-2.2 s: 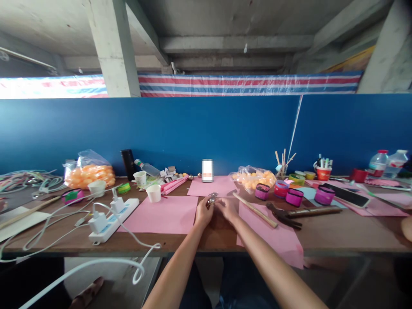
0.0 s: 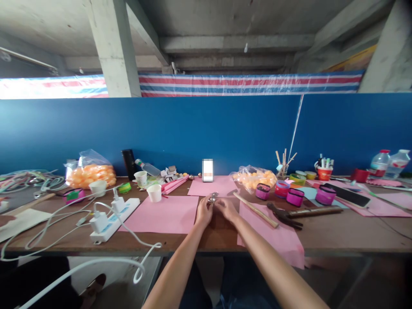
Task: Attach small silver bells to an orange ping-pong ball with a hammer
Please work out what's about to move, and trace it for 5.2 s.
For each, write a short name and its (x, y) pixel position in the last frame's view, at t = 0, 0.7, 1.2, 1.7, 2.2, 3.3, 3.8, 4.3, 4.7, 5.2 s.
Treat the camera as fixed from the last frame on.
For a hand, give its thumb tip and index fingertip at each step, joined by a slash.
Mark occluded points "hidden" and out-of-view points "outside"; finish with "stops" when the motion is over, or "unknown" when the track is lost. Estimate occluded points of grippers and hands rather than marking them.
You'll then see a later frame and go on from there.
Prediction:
right hand: (215, 203)/(214, 205) (216, 203)/(215, 204) (215, 203)/(215, 199) (216, 202)/(215, 200) (216, 202)/(215, 197) stops

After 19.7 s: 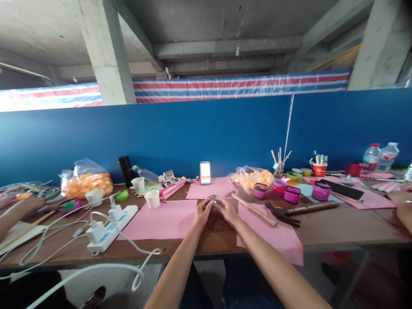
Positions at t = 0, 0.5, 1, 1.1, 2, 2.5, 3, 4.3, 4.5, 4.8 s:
light wooden stick: (255, 209) (255, 209) (255, 209) (255, 209) (255, 209) (252, 210) (251, 208) (234, 218) stops
right hand: (215, 204)/(213, 199) (215, 205)/(212, 198) (213, 207)/(212, 200) (213, 206)/(212, 199) (234, 192)/(233, 190) (251, 208)/(246, 205) (248, 207)/(245, 205) (235, 221)/(230, 210) stops

